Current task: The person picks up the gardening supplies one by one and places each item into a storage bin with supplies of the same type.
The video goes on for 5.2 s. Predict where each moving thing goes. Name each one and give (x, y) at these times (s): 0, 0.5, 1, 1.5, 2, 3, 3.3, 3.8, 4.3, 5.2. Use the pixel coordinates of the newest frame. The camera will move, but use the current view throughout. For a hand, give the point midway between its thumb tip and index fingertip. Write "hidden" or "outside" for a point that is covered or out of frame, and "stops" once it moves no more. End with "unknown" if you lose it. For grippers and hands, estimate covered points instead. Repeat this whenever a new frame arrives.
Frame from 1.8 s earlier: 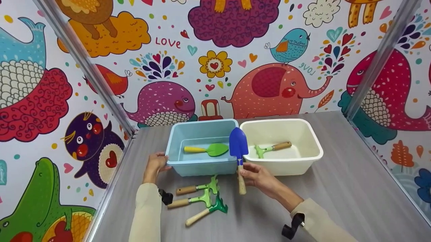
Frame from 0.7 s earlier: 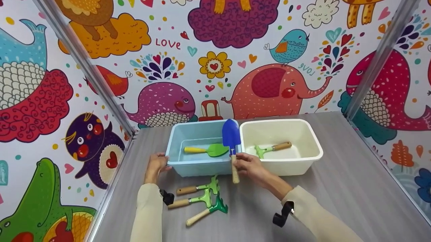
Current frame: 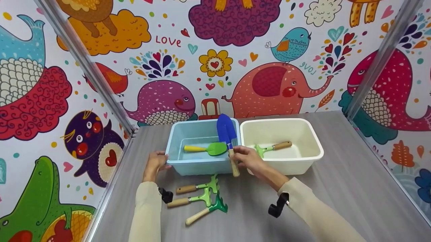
blue trowel with wooden handle: (230, 145) (226, 142) (222, 137) (218, 135) (215, 136) (208, 146) (209, 150) (211, 154) (211, 154) (206, 158)
right hand: (231, 156) (228, 152) (223, 146) (219, 143) (217, 145) (214, 150) (214, 153) (213, 155) (214, 155) (213, 151)

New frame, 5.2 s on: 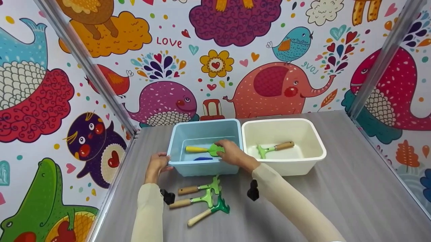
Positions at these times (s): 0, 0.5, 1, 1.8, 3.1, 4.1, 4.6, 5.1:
left hand: (167, 160) (168, 160) (166, 160) (166, 169) (200, 198) (209, 214) stops
right hand: (215, 152) (220, 150) (226, 151) (246, 155) (286, 153) (319, 145) stops

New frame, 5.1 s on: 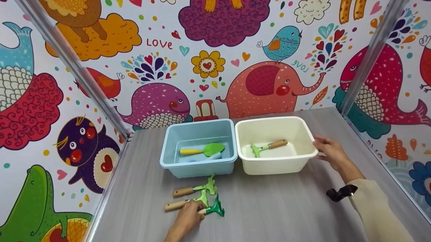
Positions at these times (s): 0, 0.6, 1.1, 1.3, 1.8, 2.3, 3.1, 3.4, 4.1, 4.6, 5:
dark green rake with pale wooden handle: (204, 211) (204, 211) (208, 208) (210, 206) (216, 195) (226, 181) (232, 168) (234, 165) (242, 157) (246, 149) (253, 150)
left hand: (205, 216) (206, 216) (208, 213) (211, 211) (216, 199) (224, 185) (231, 171) (232, 167) (241, 160) (244, 152) (251, 153)

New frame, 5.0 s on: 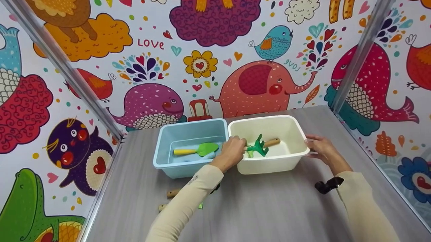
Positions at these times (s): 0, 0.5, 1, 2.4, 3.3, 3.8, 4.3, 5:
dark green rake with pale wooden handle: (246, 149) (253, 145) (258, 149) (261, 155) (262, 155) (263, 155) (269, 155) (269, 155)
left hand: (244, 152) (251, 149) (255, 151) (261, 150) (263, 151) (263, 153) (256, 155) (251, 152)

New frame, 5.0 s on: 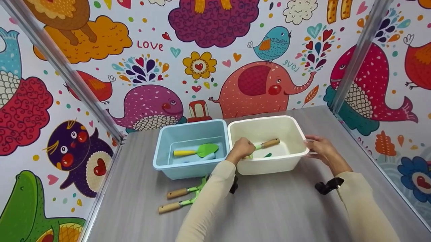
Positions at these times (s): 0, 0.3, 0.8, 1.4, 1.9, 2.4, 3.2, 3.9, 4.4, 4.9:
left hand: (250, 153) (251, 150) (250, 155) (241, 165) (227, 176) (215, 177) (192, 188) (184, 198) (182, 204) (180, 208)

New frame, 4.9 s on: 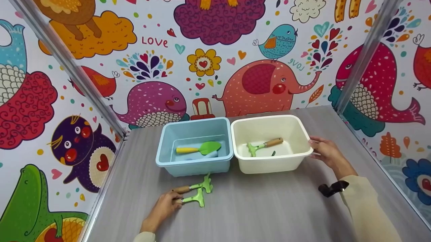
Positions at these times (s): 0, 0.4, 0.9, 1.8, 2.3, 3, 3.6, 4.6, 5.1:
light green rake with wooden handle: (183, 200) (183, 200) (183, 200) (181, 201) (185, 199) (197, 197) (203, 193) (222, 175) (228, 168)
left hand: (182, 206) (182, 206) (181, 207) (179, 206) (185, 199) (195, 202) (202, 198) (218, 183) (223, 176)

